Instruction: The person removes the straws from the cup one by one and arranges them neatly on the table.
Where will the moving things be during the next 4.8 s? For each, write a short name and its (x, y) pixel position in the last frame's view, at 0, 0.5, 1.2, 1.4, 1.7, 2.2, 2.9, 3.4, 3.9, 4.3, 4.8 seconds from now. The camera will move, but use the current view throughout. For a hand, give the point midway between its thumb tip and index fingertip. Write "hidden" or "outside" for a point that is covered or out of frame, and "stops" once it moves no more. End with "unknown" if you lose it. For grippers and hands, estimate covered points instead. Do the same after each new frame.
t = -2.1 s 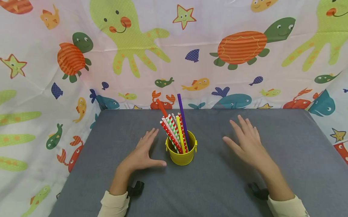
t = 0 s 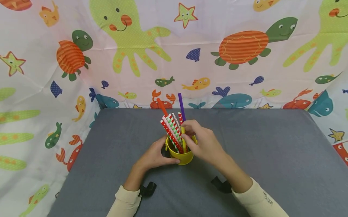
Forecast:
yellow straw: (184, 140) (182, 141) (180, 143) (182, 140) (185, 132) (199, 116) (205, 116) (204, 122) (202, 124) (202, 126) (203, 127)
right hand: (184, 132) (181, 142) (181, 145) (182, 143) (185, 132) (199, 119) (204, 119) (203, 124) stops

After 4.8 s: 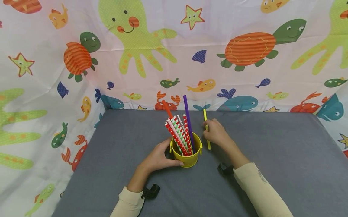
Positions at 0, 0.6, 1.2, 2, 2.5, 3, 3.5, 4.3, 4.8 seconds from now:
red straw with white hearts: (188, 134) (188, 134) (187, 137) (185, 144) (186, 145) (196, 135) (207, 123) (218, 117) (217, 123)
right hand: (206, 129) (197, 121) (186, 124) (185, 141) (186, 148) (193, 133) (207, 124) (217, 120) (216, 124)

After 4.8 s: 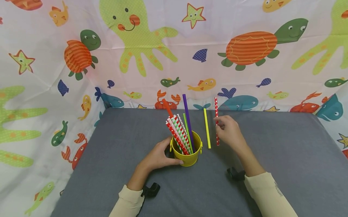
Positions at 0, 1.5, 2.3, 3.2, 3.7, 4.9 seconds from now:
red straw with white hearts: (217, 122) (214, 129) stops
right hand: (216, 123) (213, 126) (180, 125) (188, 127) (184, 141) (187, 135)

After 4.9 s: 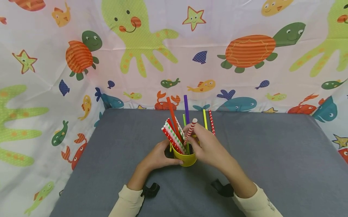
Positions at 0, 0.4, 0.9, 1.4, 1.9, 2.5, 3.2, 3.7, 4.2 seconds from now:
red and white striped straw: (190, 133) (205, 125) (218, 115) (224, 113) (224, 118) (223, 127) stops
right hand: (187, 136) (199, 128) (215, 117) (224, 112) (223, 121) (222, 129) (222, 131) (222, 130) (209, 124)

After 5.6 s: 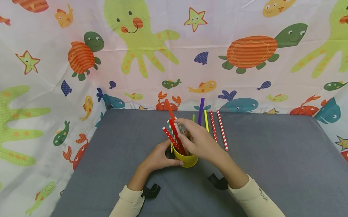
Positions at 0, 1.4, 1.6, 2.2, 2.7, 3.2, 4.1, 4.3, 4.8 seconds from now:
light green and white striped straw: hidden (179, 140) (178, 132) (205, 126) (225, 109) (233, 111) (232, 127) (231, 128) (231, 131)
right hand: (177, 129) (183, 148) (183, 144) (198, 129) (225, 115) (234, 116) (232, 131) (231, 132) (230, 135)

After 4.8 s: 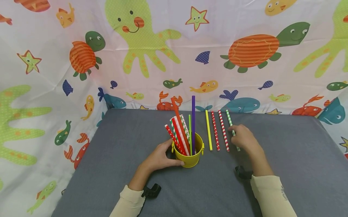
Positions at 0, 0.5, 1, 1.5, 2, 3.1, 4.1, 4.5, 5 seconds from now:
pale pink straw: (182, 136) (182, 136) (182, 136) (182, 136) (180, 130) (183, 141) (191, 138) (208, 126) (227, 115)
right hand: (232, 135) (232, 133) (222, 125) (198, 127) (177, 126) (182, 142) (187, 142) (204, 127) (225, 122)

